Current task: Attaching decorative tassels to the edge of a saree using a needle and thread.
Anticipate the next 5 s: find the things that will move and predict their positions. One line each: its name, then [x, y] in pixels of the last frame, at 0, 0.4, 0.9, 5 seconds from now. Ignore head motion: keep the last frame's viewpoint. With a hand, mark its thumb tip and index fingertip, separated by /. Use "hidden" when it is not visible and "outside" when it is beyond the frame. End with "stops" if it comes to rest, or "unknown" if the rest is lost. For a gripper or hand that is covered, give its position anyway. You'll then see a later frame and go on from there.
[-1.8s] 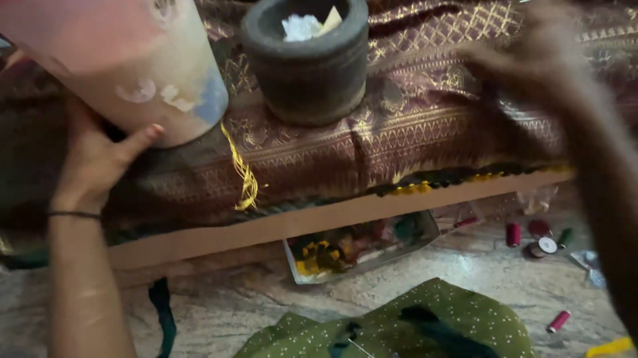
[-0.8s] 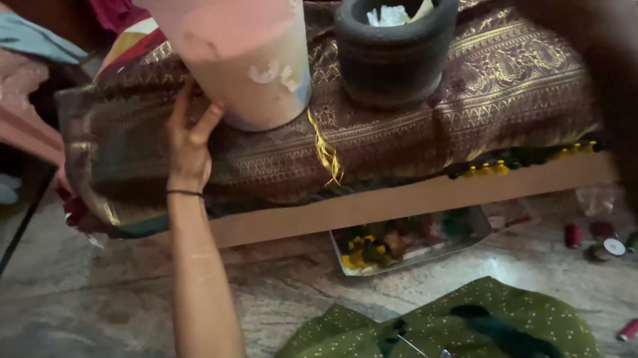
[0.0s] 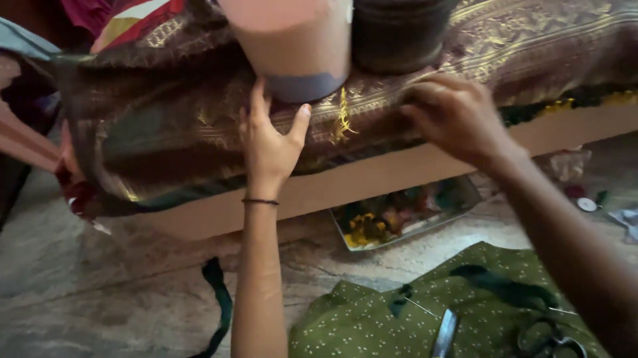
maroon saree with gold border: [404, 99] [444, 90] [442, 96] [429, 80]
left hand: [309, 107]/[264, 71] [331, 161]/[327, 150] [383, 153]/[384, 152] unknown
right hand: [411, 106]/[413, 90] [619, 28]/outside [629, 76]/outside outside/[536, 356]

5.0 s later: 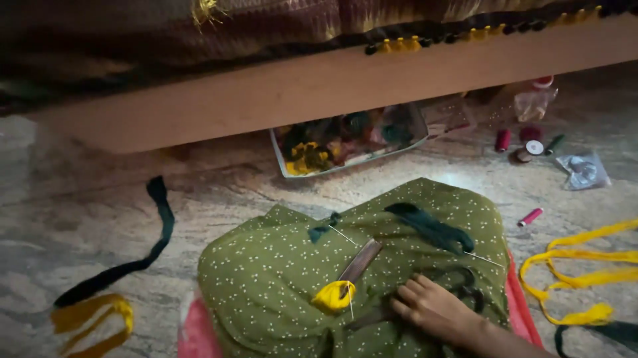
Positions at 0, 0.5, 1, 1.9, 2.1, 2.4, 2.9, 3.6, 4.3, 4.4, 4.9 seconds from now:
long dark green thread bundle with needle: [432, 227] [432, 227] [432, 227] [445, 215] [432, 220] [407, 216] [349, 252] [449, 190] [505, 245] [501, 248] [473, 247]
small dark green thread scrap with needle: [324, 228] [324, 228] [348, 218] [340, 218] [326, 225] [337, 250] [354, 293] stops
brown comb: [359, 264] [359, 264] [359, 264] [359, 264] [359, 264] [359, 264] [359, 264] [430, 285] [519, 277] [540, 261] [559, 218]
black-handled scissors: [429, 298] [455, 323] [469, 349] stops
right hand: [410, 315]/[398, 302] [425, 340]/[414, 321] [505, 247]/[510, 229] [507, 250]/[507, 246] [496, 256]/[501, 248] [446, 244]/[448, 237] [378, 245]/[376, 229] [468, 278]/[456, 262] [541, 302]/[541, 282] [541, 289]/[541, 273] [556, 255]/[555, 247]

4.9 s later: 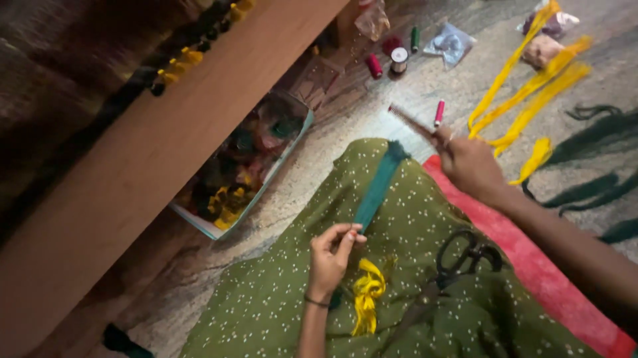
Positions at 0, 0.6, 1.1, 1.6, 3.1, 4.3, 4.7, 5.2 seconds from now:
maroon saree with gold border: [90, 60] [90, 60] [90, 60] [90, 60] [76, 54] [74, 56] [74, 55] [69, 55]
long dark green thread bundle with needle: [379, 187] [375, 179] [311, 173] [217, 136] [251, 85] [207, 128] [185, 141] [168, 138]
brown comb: [414, 123] [421, 109] [365, 250] stops
left hand: [352, 232]/[358, 228] [339, 229]/[345, 224] [292, 168]/[292, 163] [122, 104]/[128, 94] [166, 82]/[171, 77] [117, 105]/[124, 115] [116, 108]/[125, 107] [113, 110]/[120, 110]
right hand: [432, 154]/[429, 147] [439, 136]/[439, 135] [307, 165]/[302, 155] [172, 101]/[165, 97] [233, 5]/[235, 14] [160, 106]/[153, 101] [138, 108]/[136, 108] [139, 97]/[139, 83]

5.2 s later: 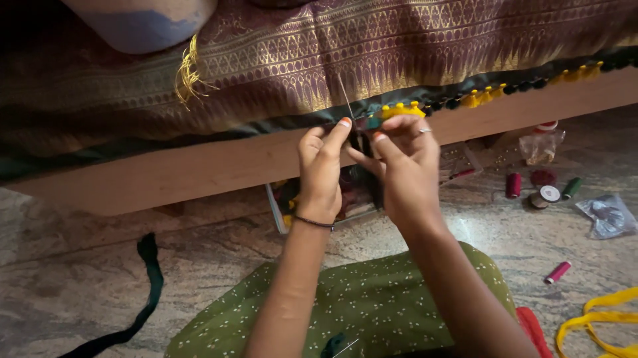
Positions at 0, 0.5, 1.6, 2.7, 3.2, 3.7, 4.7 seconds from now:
maroon saree with gold border: [324, 55] [320, 42] [327, 71] [338, 75] [342, 70] [332, 69] [317, 50]
long dark green thread bundle with needle: [363, 164] [360, 127] [379, 166] [375, 88] [376, 81] [410, 104] [362, 156]
left hand: [345, 122]/[348, 124] [352, 120]/[346, 123] [361, 130]/[370, 125] [350, 136]/[370, 120] [361, 132]/[373, 123] [368, 133]/[358, 111] [342, 131]/[341, 118]
right hand: [381, 130]/[388, 120] [382, 77]/[376, 77] [378, 76]/[377, 73] unknown

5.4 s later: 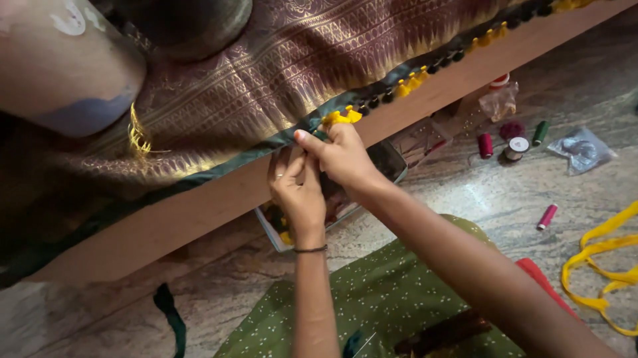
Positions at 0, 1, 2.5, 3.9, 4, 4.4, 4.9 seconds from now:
maroon saree with gold border: [259, 85] hidden [269, 91] [234, 114] stops
long dark green thread bundle with needle: [325, 184] hidden [324, 176] [317, 197] [315, 198] [322, 205] hidden
brown comb: [444, 333] outside [385, 149] outside stops
right hand: [302, 136]/[307, 151] [430, 343]/[427, 316] [368, 139]/[360, 142] [321, 178]/[314, 186] [320, 181]/[313, 189] [315, 180]/[306, 187] [147, 178]/[143, 166]

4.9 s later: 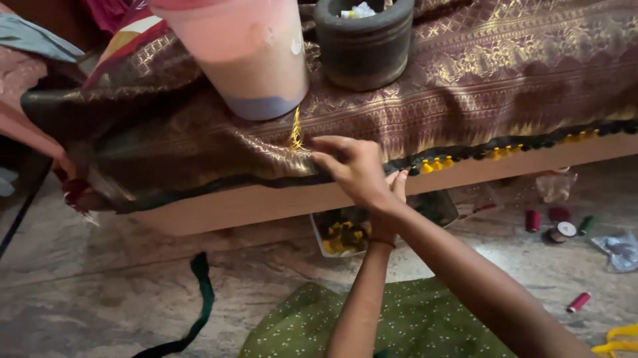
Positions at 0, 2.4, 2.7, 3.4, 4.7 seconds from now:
long dark green thread bundle with needle: hidden [409, 195] [419, 199] [409, 206] [419, 214]
left hand: [403, 176]/[398, 175] [405, 176]/[399, 177] [419, 178]/[411, 179] [416, 185]/[420, 186] [412, 192]/[418, 191]

